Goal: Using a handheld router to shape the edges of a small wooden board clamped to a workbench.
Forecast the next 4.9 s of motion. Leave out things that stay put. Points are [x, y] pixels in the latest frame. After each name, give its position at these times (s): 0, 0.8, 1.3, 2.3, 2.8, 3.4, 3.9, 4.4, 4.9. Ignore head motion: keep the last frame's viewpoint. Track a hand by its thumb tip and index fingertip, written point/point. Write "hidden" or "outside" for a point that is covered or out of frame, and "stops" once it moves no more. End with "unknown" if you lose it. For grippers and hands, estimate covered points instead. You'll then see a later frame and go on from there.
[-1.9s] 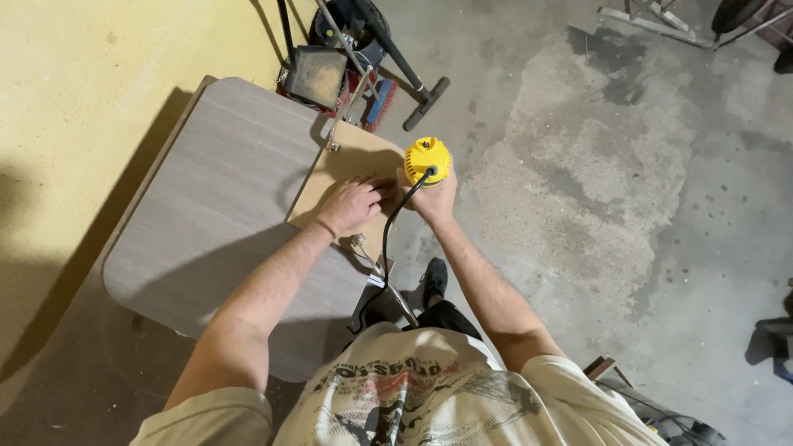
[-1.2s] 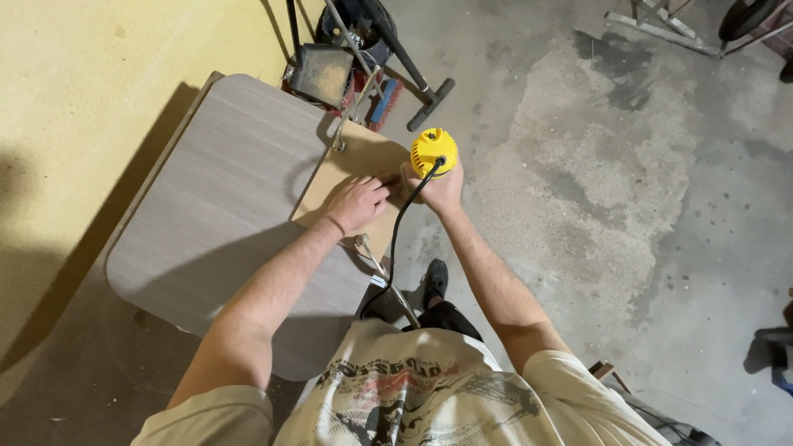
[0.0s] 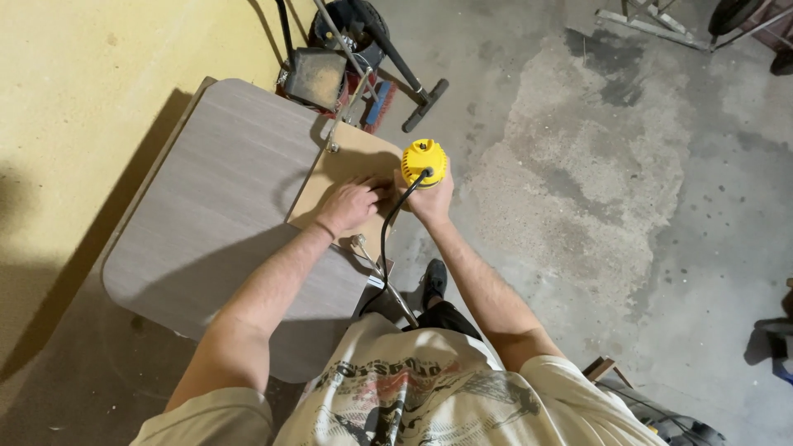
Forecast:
yellow corded handheld router: [424, 166] [420, 150] [417, 135] [416, 165] [420, 147] [418, 133] [419, 143] [417, 131] [424, 145]
left hand: [384, 205]/[379, 205] [375, 197]/[371, 197] [377, 190]/[378, 186] [381, 200]/[377, 201] [382, 191]/[379, 193] [379, 188]/[383, 183] [381, 190]/[379, 191] [379, 187]/[382, 180] [381, 189]/[376, 193]
right hand: [396, 177]/[426, 159] [392, 165]/[418, 147] [395, 156]/[413, 137] [388, 175]/[416, 159] [392, 164]/[415, 147] [395, 152]/[415, 132] [393, 159]/[414, 143] [396, 154]/[413, 131] [395, 161]/[422, 142]

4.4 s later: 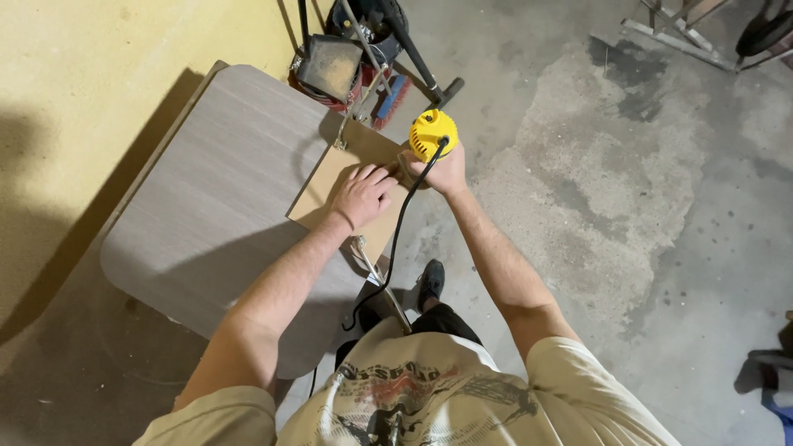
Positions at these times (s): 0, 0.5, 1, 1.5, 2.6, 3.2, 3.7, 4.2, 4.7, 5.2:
yellow corded handheld router: [431, 140] [437, 156] [434, 148] [431, 134] [431, 135] [438, 141] [431, 136] [422, 122] [431, 137] [426, 125]
left hand: [388, 192]/[391, 187] [389, 196]/[384, 199] [390, 194]/[387, 194] [388, 191]/[393, 181] [389, 191]/[393, 183] [390, 190]/[394, 185] [390, 190]/[391, 183] [387, 189]/[397, 167] [391, 188]/[391, 185] [389, 188]/[396, 170]
right hand: [408, 161]/[428, 139] [407, 169]/[436, 152] [406, 162]/[430, 144] [409, 155]/[429, 132] [409, 156]/[424, 144] [411, 159]/[434, 143] [406, 155]/[421, 139] [397, 140]/[414, 124] [405, 155]/[424, 138] [404, 147]/[419, 131]

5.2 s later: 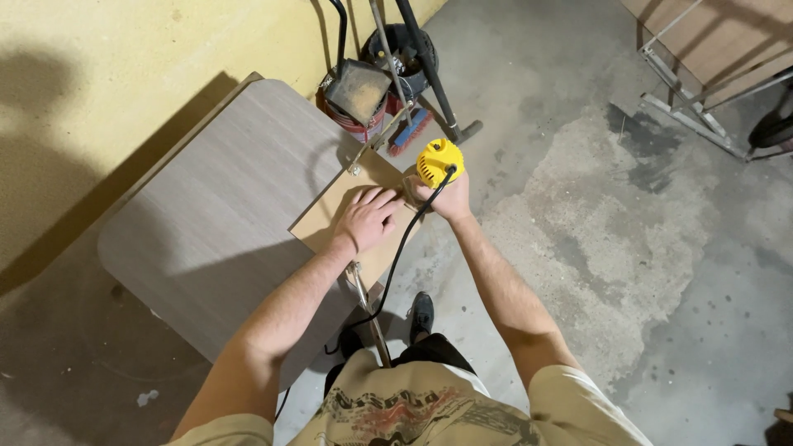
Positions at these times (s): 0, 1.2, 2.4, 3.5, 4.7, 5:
yellow corded handheld router: [437, 167] [439, 170] [439, 173] [445, 185] [432, 160] [446, 173]
left hand: [391, 219]/[402, 203] [392, 220]/[399, 207] [393, 221]/[396, 211] [395, 221]/[392, 221] [389, 217]/[401, 196] [395, 223]/[400, 211]
right hand: [413, 183]/[429, 171] [414, 185]/[430, 174] [414, 185]/[431, 178] [415, 194]/[436, 186] [408, 176]/[424, 164] [419, 186]/[440, 174]

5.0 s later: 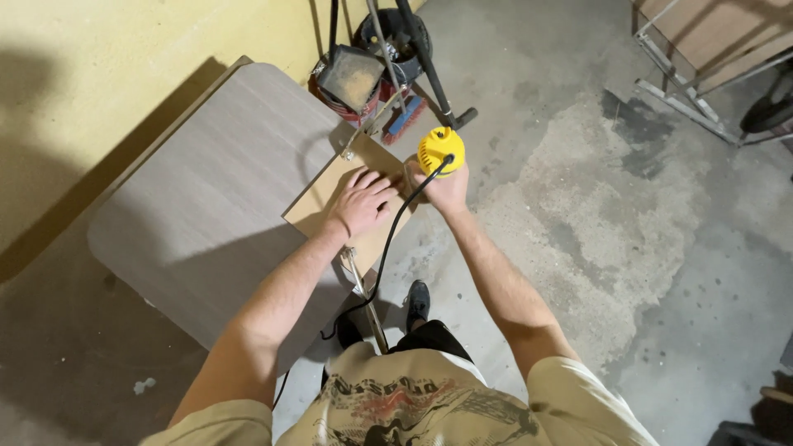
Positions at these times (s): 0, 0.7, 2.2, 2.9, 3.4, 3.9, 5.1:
yellow corded handheld router: [439, 156] [438, 181] [430, 151] [431, 154] [427, 146] [436, 158] [439, 164]
left hand: [388, 207]/[393, 195] [389, 211]/[380, 214] [387, 205]/[396, 189] [386, 205]/[392, 192] [384, 202]/[394, 182] [388, 206]/[391, 197] [388, 208]/[385, 203]
right hand: [412, 170]/[433, 157] [404, 188]/[433, 175] [404, 167]/[420, 156] [403, 167]/[424, 159] [399, 160]/[416, 150] [407, 172]/[427, 161] [412, 177]/[432, 168]

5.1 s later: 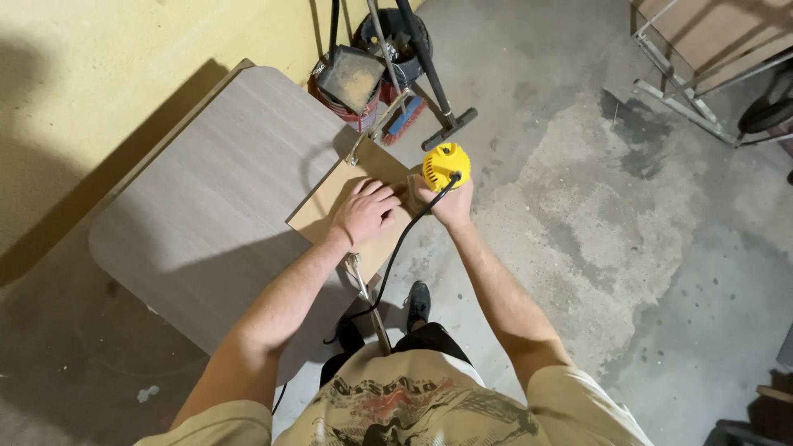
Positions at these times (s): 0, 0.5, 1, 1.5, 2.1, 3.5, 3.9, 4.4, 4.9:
yellow corded handheld router: [444, 171] [436, 155] [426, 146] [447, 175] [441, 167] [433, 220] [430, 220] [433, 215] [440, 207]
left hand: [392, 214]/[389, 209] [392, 208]/[395, 197] [387, 205]/[394, 185] [396, 216]/[393, 212] [395, 212]/[392, 209] [391, 234]/[393, 234] [391, 230]/[389, 231] stops
right hand: [416, 183]/[437, 175] [411, 170]/[428, 160] [399, 163]/[418, 145] [418, 192]/[438, 177] [416, 183]/[433, 172] [407, 224]/[439, 218] [403, 220]/[433, 216] [401, 213]/[435, 209] [408, 210]/[430, 205]

